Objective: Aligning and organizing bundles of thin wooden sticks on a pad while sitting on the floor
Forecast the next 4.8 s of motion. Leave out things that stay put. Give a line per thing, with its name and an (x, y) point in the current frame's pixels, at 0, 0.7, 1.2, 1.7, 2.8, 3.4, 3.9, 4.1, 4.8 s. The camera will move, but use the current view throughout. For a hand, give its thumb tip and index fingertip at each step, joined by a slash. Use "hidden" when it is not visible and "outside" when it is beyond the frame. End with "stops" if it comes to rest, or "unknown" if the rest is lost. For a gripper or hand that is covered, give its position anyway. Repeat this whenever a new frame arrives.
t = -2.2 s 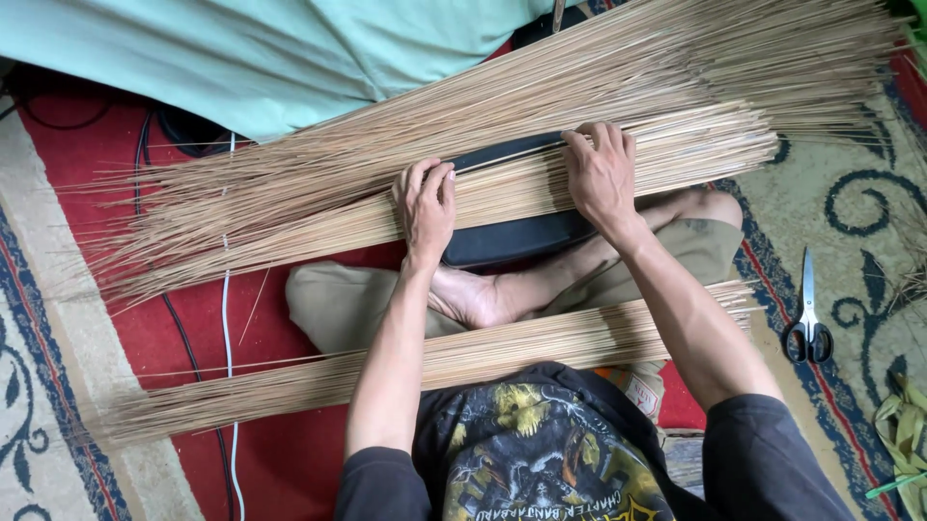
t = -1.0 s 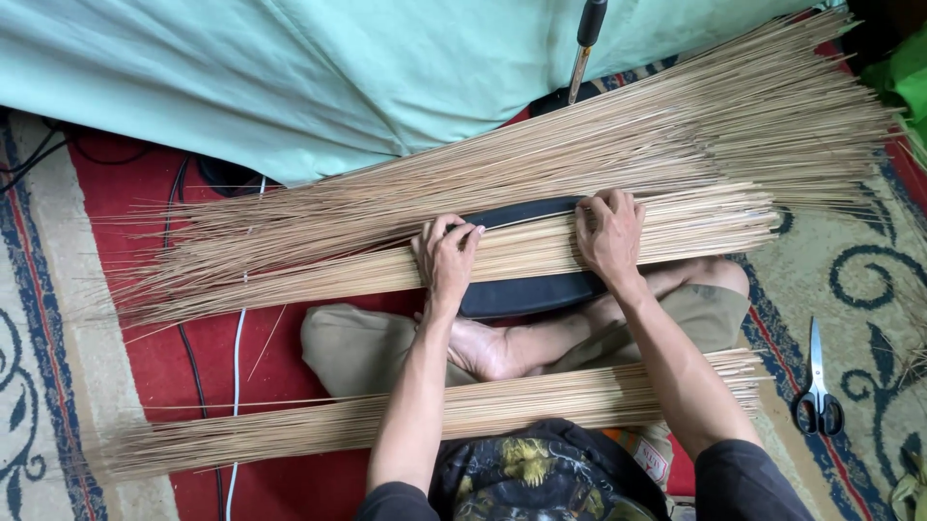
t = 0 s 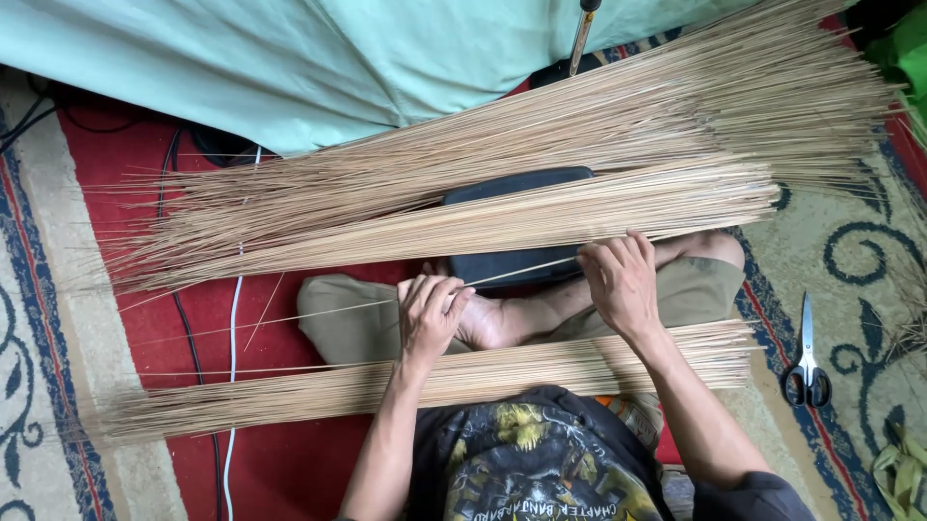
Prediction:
left hand: (475, 290)/(464, 283) (455, 351)/(451, 349) (476, 385)/(449, 344) (466, 401)/(465, 372) (478, 312)/(466, 286) (481, 167)/(476, 167) (480, 169)/(474, 168) (476, 167)/(471, 165) (484, 173)/(473, 174)
right hand: (577, 256)/(581, 251) (562, 337)/(569, 334) (551, 367)/(556, 335) (581, 378)/(581, 359) (557, 333)/(560, 303) (560, 158)/(561, 154) (558, 159)/(561, 152) (554, 152)/(556, 144) (558, 158)/(555, 154)

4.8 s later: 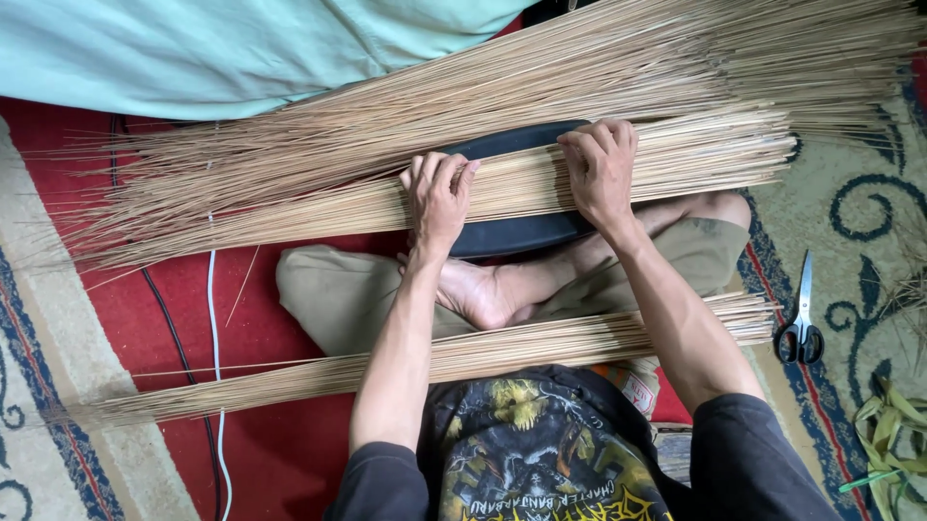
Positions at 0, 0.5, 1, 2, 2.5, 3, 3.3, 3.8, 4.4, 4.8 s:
slim bundle of wooden sticks: (463, 356) (463, 356) (463, 356) (492, 366) (491, 364) (484, 356) (476, 350) (468, 347) stops
thin wooden stick: hidden (473, 226) (480, 333) hidden hidden hidden hidden hidden hidden hidden
left hand: (480, 163)/(467, 163) (469, 232)/(469, 224) (471, 338)/(474, 332) (482, 375)/(480, 374) (483, 375)/(482, 373) (486, 371)/(486, 367) (484, 366)/(487, 360) (478, 270)/(476, 265) (468, 154)/(465, 146) (471, 146)/(467, 136)
right hand: (563, 142)/(559, 139) (578, 201)/(575, 200) (585, 314)/(579, 315) (542, 371)/(545, 359) (504, 369)/(511, 365) (552, 313)/(555, 338) (550, 332)/(552, 322) (564, 244)/(571, 245) (569, 134)/(575, 119) (561, 130)/(563, 121)

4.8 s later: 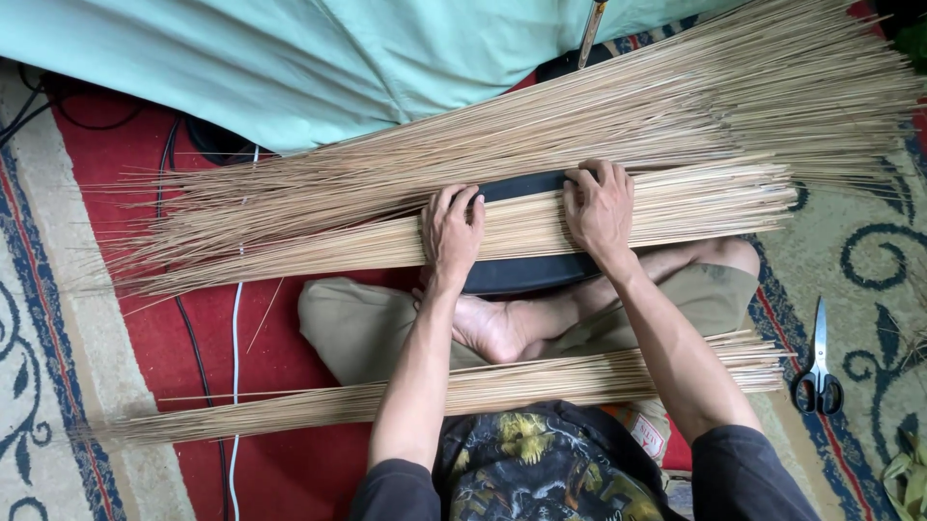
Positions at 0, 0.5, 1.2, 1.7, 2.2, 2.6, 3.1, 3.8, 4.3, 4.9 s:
slim bundle of wooden sticks: (471, 389) (471, 389) (471, 389) (471, 389) (471, 389) (471, 389) (471, 389) (484, 411) (488, 410) (485, 418)
thin wooden stick: hidden hidden hidden hidden hidden (492, 218) (479, 362) hidden hidden hidden
left hand: (483, 198)/(480, 189) (484, 195)/(475, 203) (496, 200)/(478, 208) (495, 196)/(477, 204) (494, 195)/(479, 203) (492, 224)/(475, 231) (483, 361)/(468, 366) (483, 430)/(467, 433) (483, 428)/(463, 425) (482, 427)/(466, 421)
right hand: (566, 186)/(568, 178) (566, 192)/(573, 191) (568, 188)/(576, 192) (566, 182)/(576, 188) (563, 177)/(576, 190) (565, 207)/(582, 216) (554, 343)/(575, 347) (553, 414)/(568, 414) stops

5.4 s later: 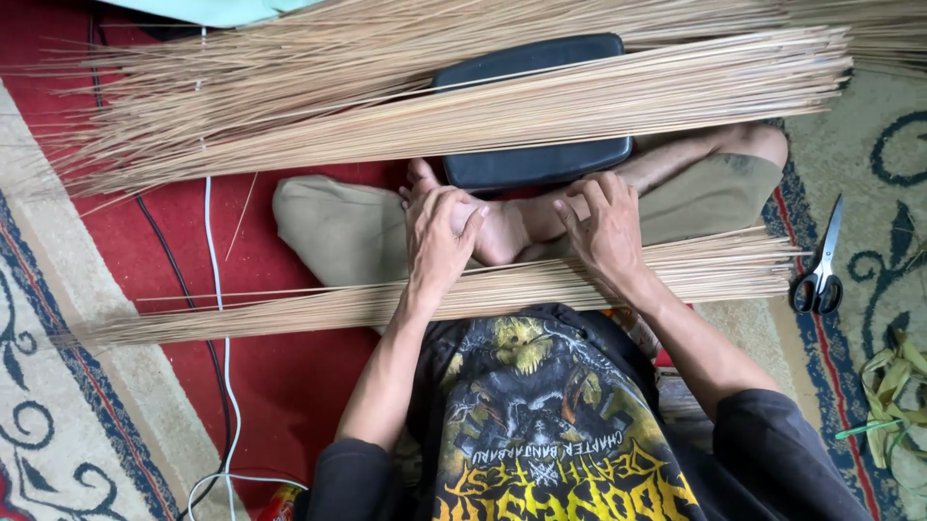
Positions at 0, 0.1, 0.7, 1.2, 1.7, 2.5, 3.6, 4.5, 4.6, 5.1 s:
left hand: (487, 210)/(469, 202) (488, 185)/(470, 178) (499, 92)/(475, 77) (477, 75)/(473, 81) (400, 46)/(419, 62) (473, 70)/(467, 72) (473, 204)/(469, 199) (469, 291)/(462, 289) (468, 289)/(459, 289) (468, 285)/(451, 295)
right hand: (552, 203)/(570, 195) (550, 180)/(571, 174) (558, 55)/(576, 41) (556, 50)/(571, 54) (557, 56)/(567, 57) (558, 47)/(569, 52) (561, 185)/(574, 185) (546, 281)/(559, 279) stops

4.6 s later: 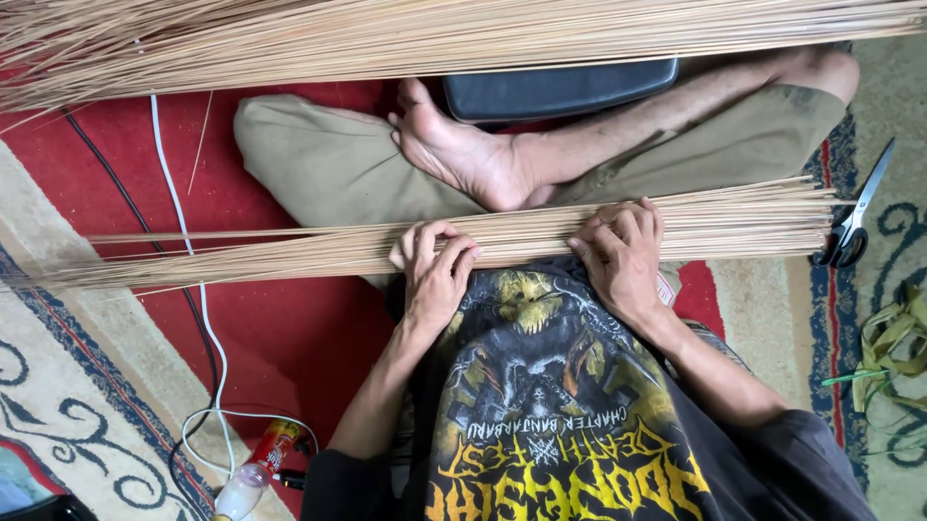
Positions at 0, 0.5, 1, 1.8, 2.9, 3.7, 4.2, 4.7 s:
slim bundle of wooden sticks: (485, 240) (487, 240) (485, 243) (468, 249) (468, 249) (468, 249) (468, 249) (476, 267)
thin wooden stick: hidden hidden hidden hidden hidden outside (482, 145) (484, 244)
left hand: (482, 247)/(472, 245) (483, 242)/(463, 252) (485, 240)/(463, 236) (501, 10)/outside outside outside/(487, 2) (487, 139)/(473, 140) (486, 243)/(472, 246)
right hand: (564, 240)/(578, 239) (564, 235)/(582, 236) (566, 235)/(586, 236) outside outside outside (601, 126)/(616, 129) (590, 234)/(608, 236)

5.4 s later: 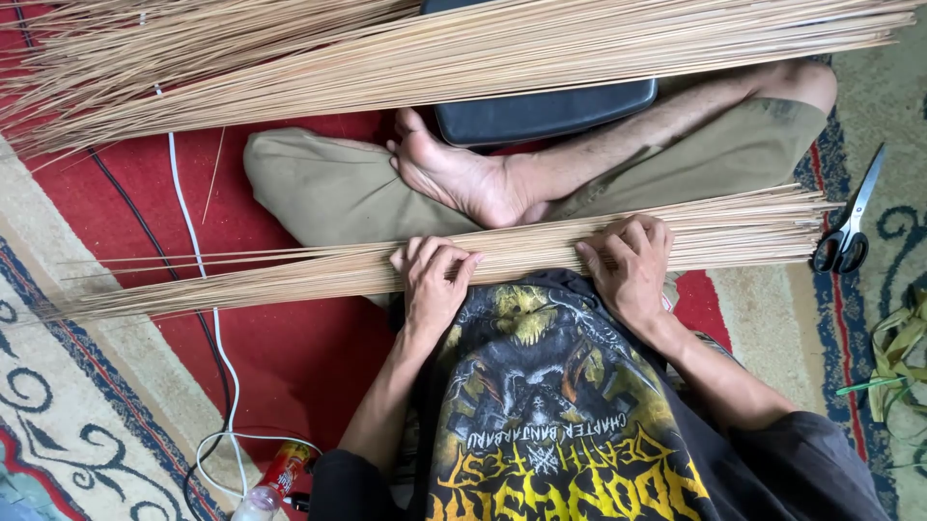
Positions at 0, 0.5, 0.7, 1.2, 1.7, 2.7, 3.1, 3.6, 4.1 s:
slim bundle of wooden sticks: (484, 258) (481, 258) (479, 257) (478, 249) (466, 220) stops
left hand: (484, 253)/(467, 261) (479, 249)/(458, 253) (477, 249)/(458, 253) (479, 212)/(463, 215) (481, 88)/(464, 95) outside outside outside outside
right hand: (576, 245)/(591, 248) (573, 238)/(592, 241) (572, 238)/(592, 234) (578, 212)/(600, 212) (584, 94)/(605, 93) outside outside outside outside

